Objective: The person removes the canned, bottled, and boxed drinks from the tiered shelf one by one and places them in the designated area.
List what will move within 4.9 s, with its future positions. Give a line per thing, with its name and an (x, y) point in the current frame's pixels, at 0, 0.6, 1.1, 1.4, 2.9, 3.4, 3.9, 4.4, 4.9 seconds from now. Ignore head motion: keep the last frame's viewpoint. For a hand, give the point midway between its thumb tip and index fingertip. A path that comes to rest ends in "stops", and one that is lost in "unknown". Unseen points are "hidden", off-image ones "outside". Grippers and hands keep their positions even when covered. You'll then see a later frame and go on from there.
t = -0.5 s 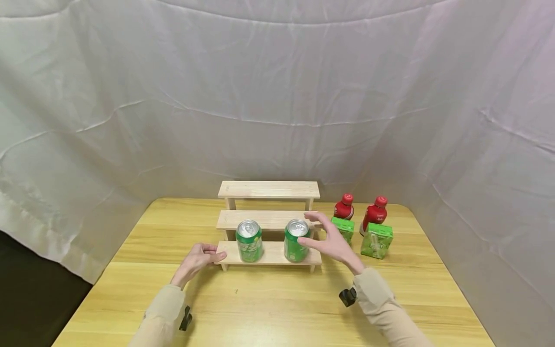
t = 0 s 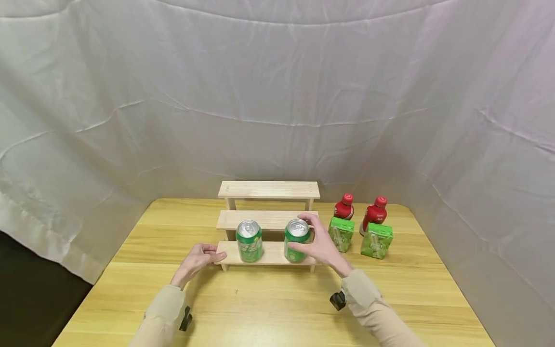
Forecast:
green soda can: (297, 241) (296, 241) (302, 241) (313, 240) (377, 249) (384, 257) stops
right hand: (295, 230) (294, 232) (301, 232) (314, 230) (381, 239) (386, 247) stops

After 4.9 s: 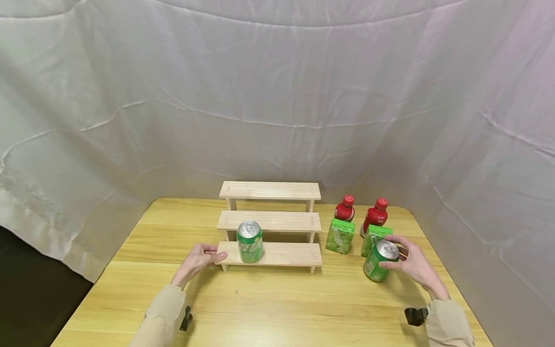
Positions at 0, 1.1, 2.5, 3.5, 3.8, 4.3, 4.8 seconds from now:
green soda can: (251, 242) (251, 242) (249, 241) (280, 240) (300, 239) (330, 241) (342, 249)
right hand: (382, 249) (303, 219) (250, 234) (282, 231) (302, 230) (334, 232) (345, 239)

